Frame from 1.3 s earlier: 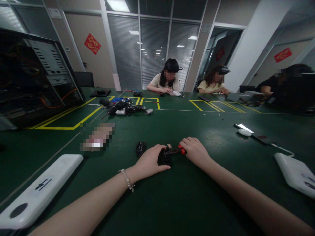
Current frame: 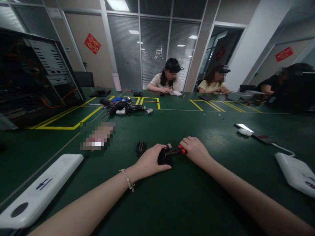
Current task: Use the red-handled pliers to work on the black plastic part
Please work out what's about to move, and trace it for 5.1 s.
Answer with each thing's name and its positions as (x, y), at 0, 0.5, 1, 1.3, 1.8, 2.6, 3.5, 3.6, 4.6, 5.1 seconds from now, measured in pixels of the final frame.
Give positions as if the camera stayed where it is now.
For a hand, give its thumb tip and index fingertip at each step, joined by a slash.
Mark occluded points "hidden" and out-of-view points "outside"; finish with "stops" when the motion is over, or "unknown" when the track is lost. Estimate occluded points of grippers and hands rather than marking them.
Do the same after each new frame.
red-handled pliers: (180, 149) (180, 149) (179, 149) (180, 149) (179, 149) (182, 148) (196, 135) (196, 135) (182, 149) (181, 149)
right hand: (186, 147)/(182, 146) (187, 147)/(182, 146) (185, 149)/(182, 146) (186, 150)/(182, 146) (184, 149)/(182, 146) (184, 150)/(180, 144) (193, 134)/(187, 130) (193, 134)/(187, 130) (184, 150)/(183, 147) (185, 149)/(183, 147)

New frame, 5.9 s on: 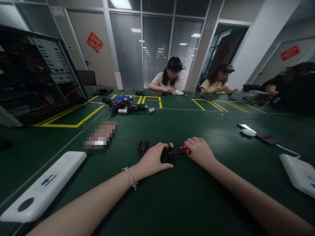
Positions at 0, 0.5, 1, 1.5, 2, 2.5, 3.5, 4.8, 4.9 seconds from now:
red-handled pliers: (183, 149) (183, 150) (183, 150) (183, 149) (183, 150) (183, 149) (189, 141) (181, 150) (181, 151)
right hand: (188, 150)/(185, 146) (186, 148)/(186, 147) (187, 148)/(185, 146) (185, 149)/(185, 147) (187, 148)/(185, 146) (186, 149)/(185, 147) (191, 142)/(193, 142) (183, 151)/(182, 147) (183, 152)/(182, 148)

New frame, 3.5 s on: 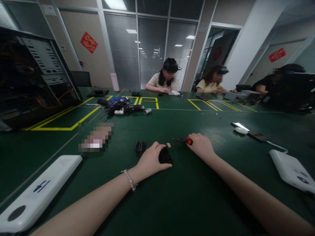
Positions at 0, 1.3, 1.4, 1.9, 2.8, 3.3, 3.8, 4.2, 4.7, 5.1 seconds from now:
red-handled pliers: (186, 140) (178, 150) stops
right hand: (188, 142)/(190, 141) (180, 151)/(179, 147) stops

